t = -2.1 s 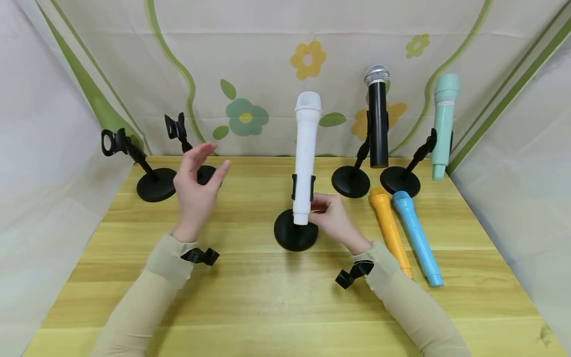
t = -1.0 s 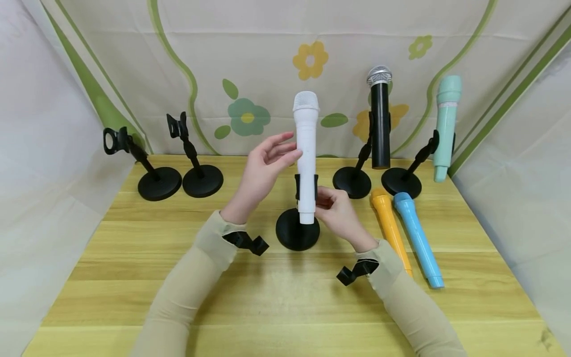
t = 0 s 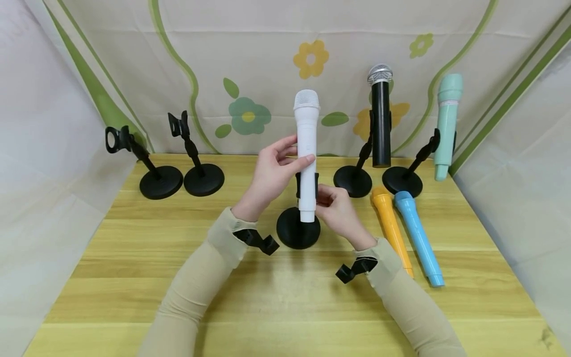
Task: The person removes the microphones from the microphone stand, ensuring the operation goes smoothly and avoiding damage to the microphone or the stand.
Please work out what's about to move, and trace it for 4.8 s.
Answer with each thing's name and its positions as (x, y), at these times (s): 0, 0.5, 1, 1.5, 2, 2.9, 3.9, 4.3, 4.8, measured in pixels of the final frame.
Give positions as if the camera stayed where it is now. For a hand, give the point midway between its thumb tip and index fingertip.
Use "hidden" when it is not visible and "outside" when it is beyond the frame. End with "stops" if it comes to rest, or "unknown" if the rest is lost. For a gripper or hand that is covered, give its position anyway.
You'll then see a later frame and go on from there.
white microphone: (307, 156) (308, 156) (307, 156) (307, 154) (307, 150) (301, 109) (274, 107) (267, 120) (266, 144)
left hand: (307, 145) (308, 145) (307, 144) (307, 142) (308, 137) (303, 99) (273, 96) (266, 111) (264, 134)

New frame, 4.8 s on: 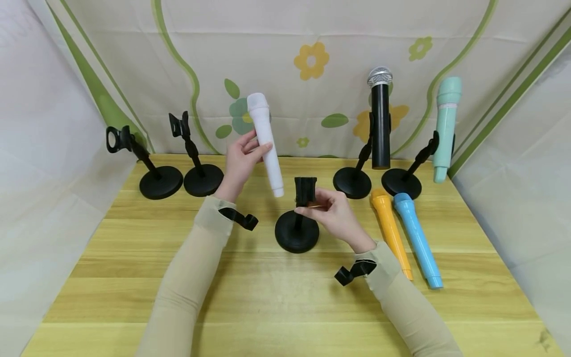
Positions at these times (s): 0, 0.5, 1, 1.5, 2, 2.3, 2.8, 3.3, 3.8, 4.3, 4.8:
white microphone: (267, 145) (262, 162) (261, 172) (258, 178) (242, 185) (225, 190) (197, 204) (173, 218) (164, 228) (160, 232) (166, 232)
left hand: (264, 135) (258, 153) (260, 165) (255, 171) (237, 179) (220, 183) (191, 195) (170, 207) (161, 217) (156, 220) (153, 199)

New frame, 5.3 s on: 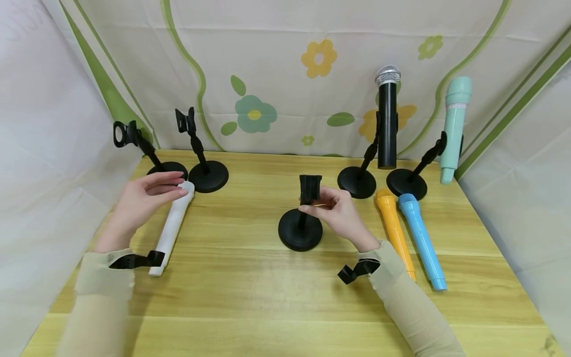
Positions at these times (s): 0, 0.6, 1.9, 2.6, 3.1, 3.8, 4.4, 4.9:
black microphone stand: (304, 213) (306, 213) (308, 199) (290, 158) (274, 155) (280, 152) stops
left hand: (180, 183) (236, 178) (279, 209) stops
right hand: (302, 203) (303, 203) (306, 189) (287, 143) (272, 140) (303, 152) (339, 171) (370, 173)

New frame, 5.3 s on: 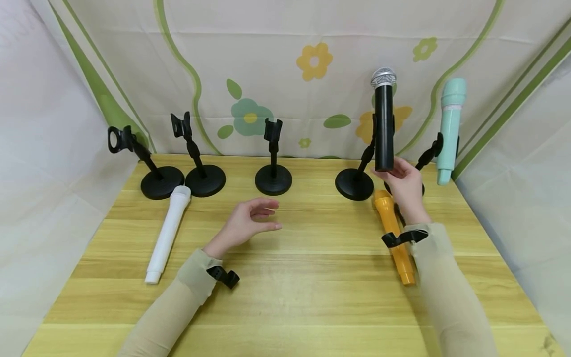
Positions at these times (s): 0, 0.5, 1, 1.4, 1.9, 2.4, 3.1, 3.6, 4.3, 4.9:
black microphone with silver head: (384, 119) (384, 119) (384, 119) (387, 114) (370, 118) (326, 156) (312, 167) (311, 163) stops
black microphone stand: (364, 163) (364, 163) (364, 163) (364, 157) (349, 166) (318, 196) (304, 212) stops
left hand: (277, 216) (280, 217) (280, 216) (281, 215) (279, 190) (290, 166) (306, 152) (312, 146) stops
right hand: (379, 162) (370, 162) (368, 162) (367, 157) (354, 169) (317, 195) (304, 204) (304, 199) (303, 192) (303, 194)

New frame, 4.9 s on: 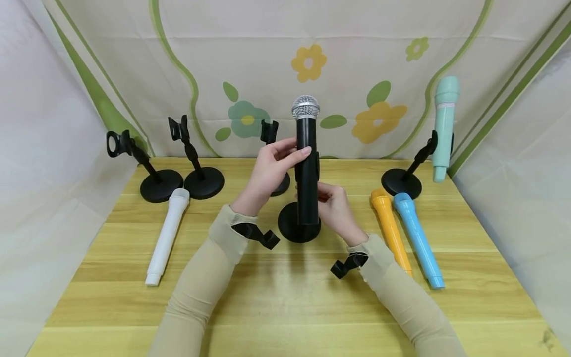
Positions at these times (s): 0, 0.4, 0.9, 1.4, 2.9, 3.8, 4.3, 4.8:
black microphone with silver head: (307, 161) (307, 159) (307, 154) (308, 150) stops
left hand: (306, 143) (307, 141) (306, 134) (308, 130) (307, 127) (306, 145) stops

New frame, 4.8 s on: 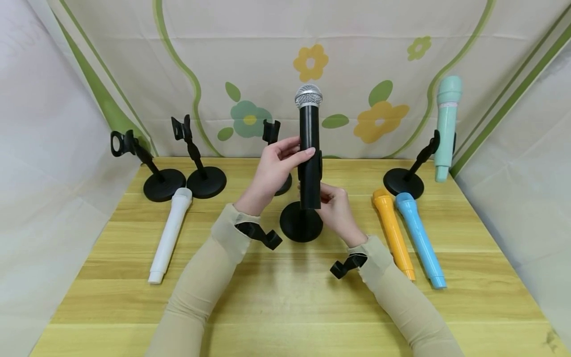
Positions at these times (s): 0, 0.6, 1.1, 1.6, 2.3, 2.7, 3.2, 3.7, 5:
black microphone with silver head: (310, 147) (310, 145) (310, 140) (310, 135) (310, 132) stops
left hand: (310, 143) (310, 140) (310, 135) (310, 129) (311, 124) (309, 125) (307, 136) stops

